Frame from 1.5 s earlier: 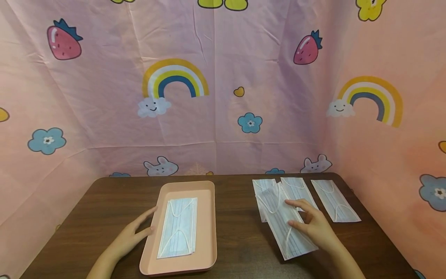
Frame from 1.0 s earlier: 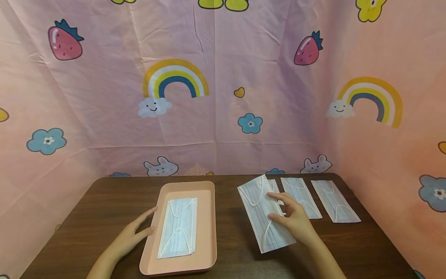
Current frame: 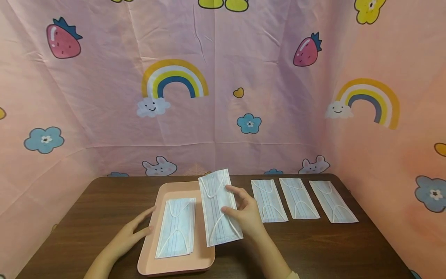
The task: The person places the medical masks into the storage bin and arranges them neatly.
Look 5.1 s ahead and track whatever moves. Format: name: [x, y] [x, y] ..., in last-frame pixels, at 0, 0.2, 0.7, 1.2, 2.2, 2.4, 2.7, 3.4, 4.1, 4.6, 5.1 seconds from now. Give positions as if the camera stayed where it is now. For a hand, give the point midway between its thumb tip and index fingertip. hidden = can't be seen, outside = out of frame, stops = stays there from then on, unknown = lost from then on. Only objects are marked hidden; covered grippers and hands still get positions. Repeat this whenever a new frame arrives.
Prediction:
light blue medical mask: [220, 207] [212, 207] [192, 208] [179, 212] [175, 222] [176, 226] stops
right hand: [216, 198] [208, 197] [190, 198] [178, 201] [172, 212] [174, 215] [175, 219] [177, 222] [175, 215] [183, 211] [205, 204]

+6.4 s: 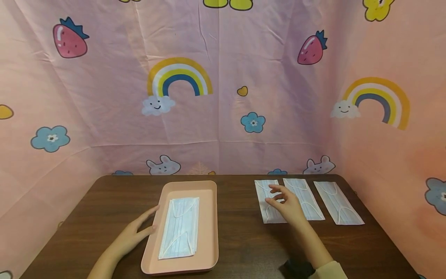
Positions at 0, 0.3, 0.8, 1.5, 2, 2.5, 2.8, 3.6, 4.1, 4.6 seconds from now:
right hand: [260, 193] [268, 192] [275, 192] [272, 194] [271, 196] [271, 195] [271, 194] [270, 193] [270, 191] [264, 190]

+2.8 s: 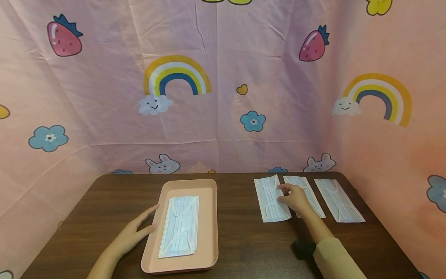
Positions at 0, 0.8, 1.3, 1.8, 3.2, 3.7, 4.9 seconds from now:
light blue medical mask: [272, 198] [270, 199] [270, 197] [264, 197] [224, 198] [206, 204] [178, 218]
right hand: [271, 192] [270, 191] [270, 189] [264, 189] [226, 190] [207, 194] [179, 206]

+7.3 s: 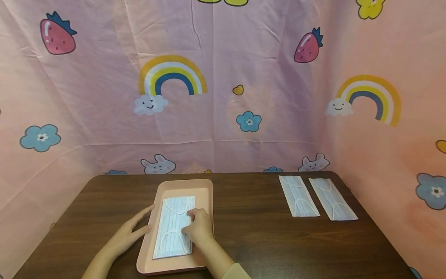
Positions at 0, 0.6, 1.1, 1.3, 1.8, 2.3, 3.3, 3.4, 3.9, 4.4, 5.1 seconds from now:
right hand: [177, 223] [176, 218] [177, 215] [182, 214] [206, 209] [232, 201] [271, 186] [273, 186] [288, 188] [293, 189] [296, 192]

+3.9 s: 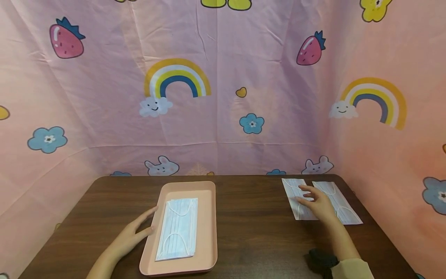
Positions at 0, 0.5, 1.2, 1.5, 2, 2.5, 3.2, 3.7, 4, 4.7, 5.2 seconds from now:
light blue medical mask: [301, 199] [301, 199] [301, 199] [302, 199] [301, 196] [301, 196] [299, 196] [295, 192] [293, 192] [285, 191] [277, 189]
right hand: [291, 191] [297, 192] [300, 195] [300, 195] [299, 194] [299, 194] [298, 192] [293, 188] [291, 188] [283, 187] [275, 185]

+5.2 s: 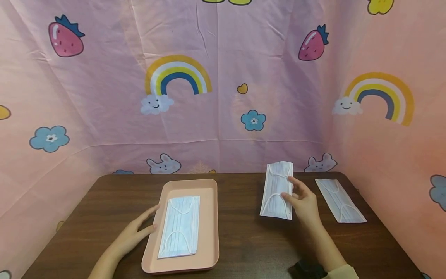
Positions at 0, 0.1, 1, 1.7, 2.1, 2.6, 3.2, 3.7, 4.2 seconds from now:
light blue medical mask: [277, 191] [276, 190] [244, 186] [217, 193] [203, 201] [188, 212] [179, 214] [178, 218] [180, 221]
right hand: [277, 186] [275, 186] [245, 181] [217, 187] [203, 194] [188, 203] [176, 205] [176, 209] [180, 215]

